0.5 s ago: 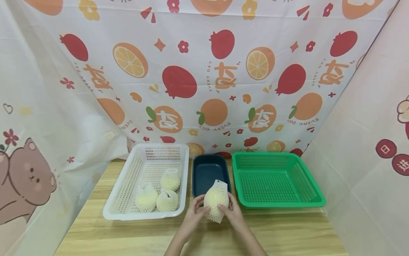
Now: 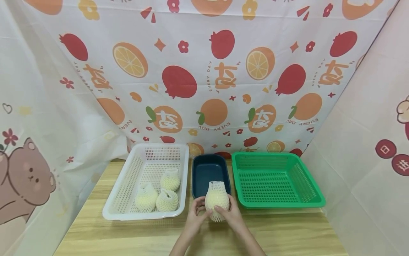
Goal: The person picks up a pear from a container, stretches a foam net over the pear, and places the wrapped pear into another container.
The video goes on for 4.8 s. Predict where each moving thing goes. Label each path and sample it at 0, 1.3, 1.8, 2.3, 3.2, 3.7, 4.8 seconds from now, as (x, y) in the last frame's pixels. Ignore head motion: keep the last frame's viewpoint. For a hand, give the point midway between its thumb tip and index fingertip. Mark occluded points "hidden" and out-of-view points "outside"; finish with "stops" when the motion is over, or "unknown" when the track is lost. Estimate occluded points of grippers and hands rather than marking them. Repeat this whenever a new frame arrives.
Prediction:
yellow pear in white foam net: (217, 201) (206, 205) (205, 203) (186, 188) (143, 145) (146, 154) (150, 172)
left hand: (197, 204) (189, 204) (189, 203) (173, 189) (129, 143) (130, 150) (139, 174)

